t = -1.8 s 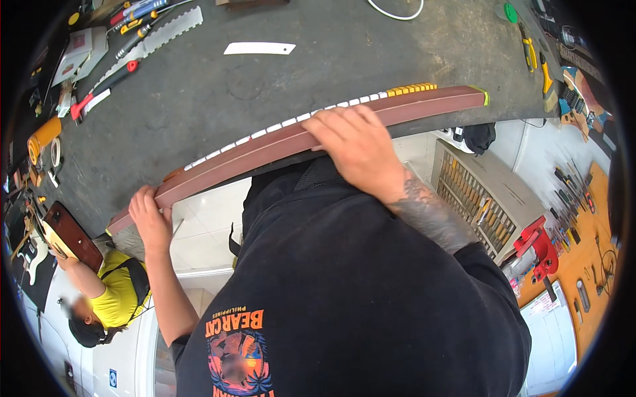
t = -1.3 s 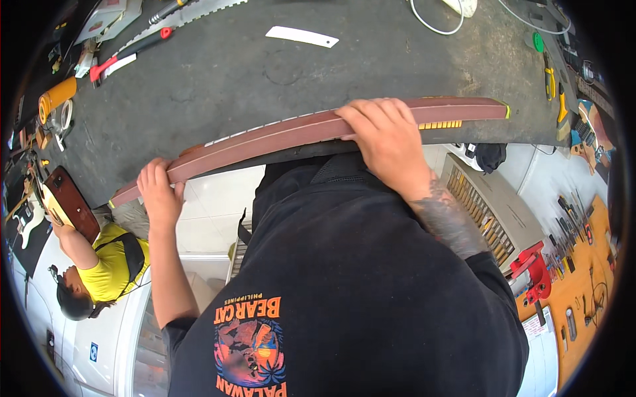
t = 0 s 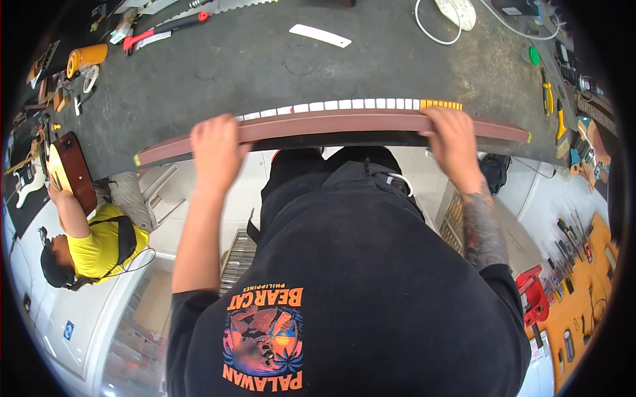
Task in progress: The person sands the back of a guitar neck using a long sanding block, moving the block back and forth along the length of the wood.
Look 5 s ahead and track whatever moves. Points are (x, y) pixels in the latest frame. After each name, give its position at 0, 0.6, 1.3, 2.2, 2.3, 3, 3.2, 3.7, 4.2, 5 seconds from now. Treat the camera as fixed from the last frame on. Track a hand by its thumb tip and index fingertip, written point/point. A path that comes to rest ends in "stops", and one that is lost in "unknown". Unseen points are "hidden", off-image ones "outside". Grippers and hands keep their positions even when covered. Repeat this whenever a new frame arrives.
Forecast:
long reddish-brown sanding beam: (335, 122) (326, 121) (373, 129) (289, 133) (301, 133) (365, 127) (362, 128) (381, 122) (395, 119) (289, 124)
left hand: (245, 144)/(236, 123) (241, 143)/(232, 121) (291, 143)/(284, 124) (209, 156)/(203, 135) (216, 157)/(212, 134) (276, 144)/(272, 128) (269, 147)/(267, 129) (283, 139)/(285, 117) (288, 139)/(285, 122) (197, 148)/(192, 128)
right hand: (428, 131)/(426, 110) (419, 130)/(420, 110) (462, 143)/(460, 123) (389, 140)/(380, 118) (399, 141)/(391, 119) (458, 141)/(451, 121) (451, 141)/(445, 121) (464, 136)/(460, 117) (471, 131)/(468, 111) (359, 127)/(355, 109)

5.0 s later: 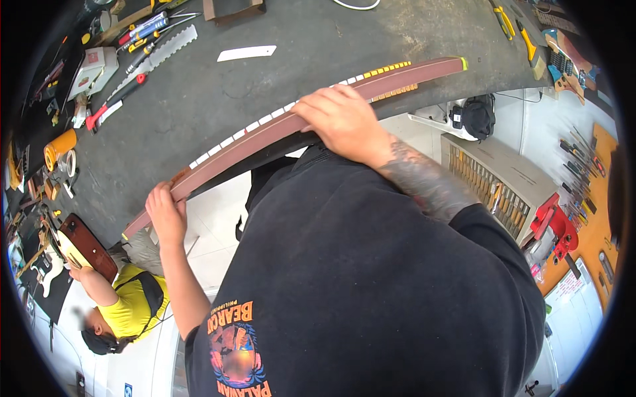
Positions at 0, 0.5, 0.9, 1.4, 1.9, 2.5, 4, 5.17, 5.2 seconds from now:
long reddish-brown sanding beam: (248, 146) (249, 153) (307, 131) (334, 123) (330, 121) (328, 124) (286, 142) (325, 121) (329, 119)
left hand: (182, 194)/(170, 179) (190, 196)/(178, 181) (237, 175)/(227, 161) (262, 169)/(256, 150) (262, 161)/(255, 148) (258, 170)/(250, 151) (220, 182)/(216, 169) (248, 171)/(240, 154) (266, 163)/(257, 145)
right hand: (310, 125)/(299, 110) (332, 126)/(317, 111) (400, 105)/(384, 92) (425, 100)/(411, 83) (427, 100)/(411, 82) (422, 103)/(406, 83) (393, 113)/(372, 98) (404, 99)/(392, 82) (418, 95)/(407, 75)

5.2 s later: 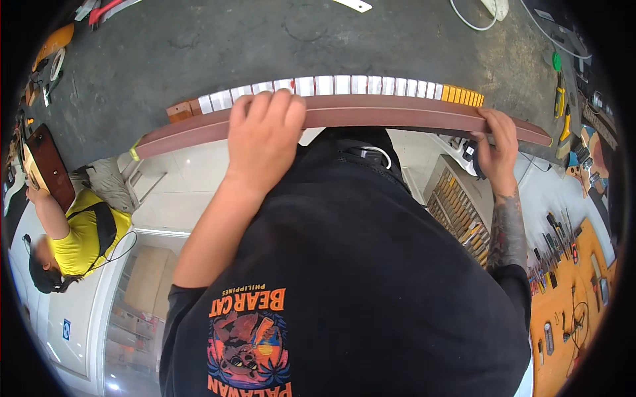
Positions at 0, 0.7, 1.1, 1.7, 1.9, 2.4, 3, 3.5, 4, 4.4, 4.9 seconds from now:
long reddish-brown sanding beam: (390, 111) (292, 102) (378, 97) (328, 95) (257, 93) (348, 22) (327, 43) (322, 45) (317, 46) (323, 42) (345, 18)
left hand: (294, 126)/(296, 102) (182, 131)/(179, 106) (260, 118)/(267, 87) (216, 122)/(215, 96) (156, 130)/(150, 107) (251, 29)/(236, 8) (246, 26)/(223, 11) (253, 21)/(227, 4) (256, 22)/(229, 4) (253, 21)/(224, 3) (248, 22)/outside
right hand: (476, 130)/(480, 111) (392, 115)/(385, 91) (470, 119)/(472, 97) (432, 109)/(431, 88) (350, 101)/(348, 75) (452, 63)/(460, 42) (437, 45)/(448, 25) (442, 50)/(458, 37) (443, 52)/(457, 38) (444, 48)/(460, 36) (438, 49)/(455, 36)

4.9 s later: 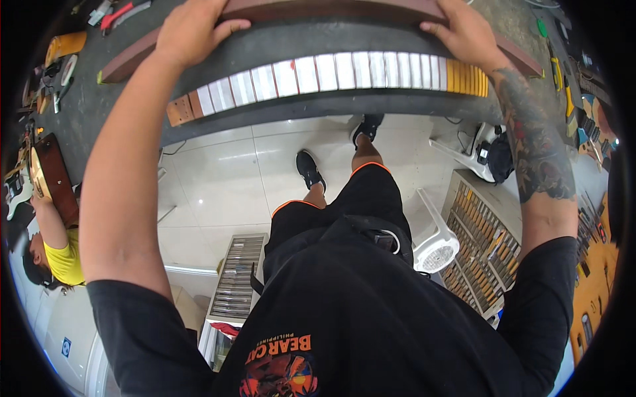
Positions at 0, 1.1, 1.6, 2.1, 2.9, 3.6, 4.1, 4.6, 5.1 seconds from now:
long reddish-brown sanding beam: (333, 8) (343, 77) (337, 78) (372, 90) (255, 116) (307, 108) (270, 111) (256, 115) (270, 114)
left hand: (242, 22)/(223, 0) (250, 105)/(227, 90) unknown
right hand: (428, 28)/(440, 13) (453, 88)/(450, 67) (436, 90)/(437, 70) (459, 104)/(460, 82) (356, 114)/(339, 89) (414, 111)/(398, 87) (377, 117)/(360, 91) (364, 114)/(345, 87) (372, 112)/(359, 89)

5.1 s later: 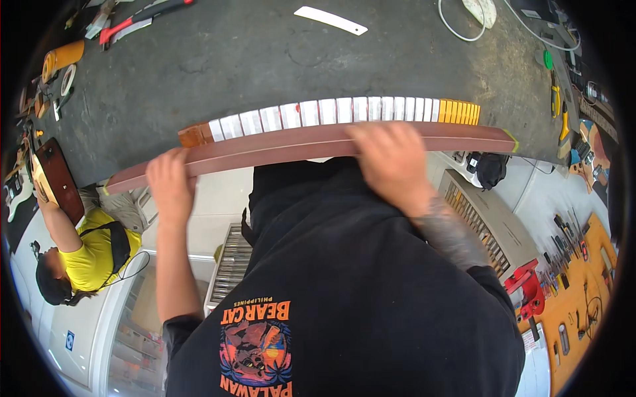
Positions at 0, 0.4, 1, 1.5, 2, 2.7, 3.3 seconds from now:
long reddish-brown sanding beam: (276, 147) (382, 135) (348, 135) (368, 129) (379, 123) (299, 120) (256, 127)
left hand: (189, 172)/(186, 149) (290, 151)/(293, 138) (245, 154)/(247, 137) (262, 153)/(265, 127) (273, 150)/(279, 123) (198, 153)/(196, 130) (168, 163)/(162, 139)
right hand: (367, 148)/(356, 129) (467, 145)/(460, 125) (439, 140)/(427, 124) (454, 134)/(443, 117) (451, 132)/(450, 115) (385, 124)/(376, 104) (325, 129)/(314, 112)

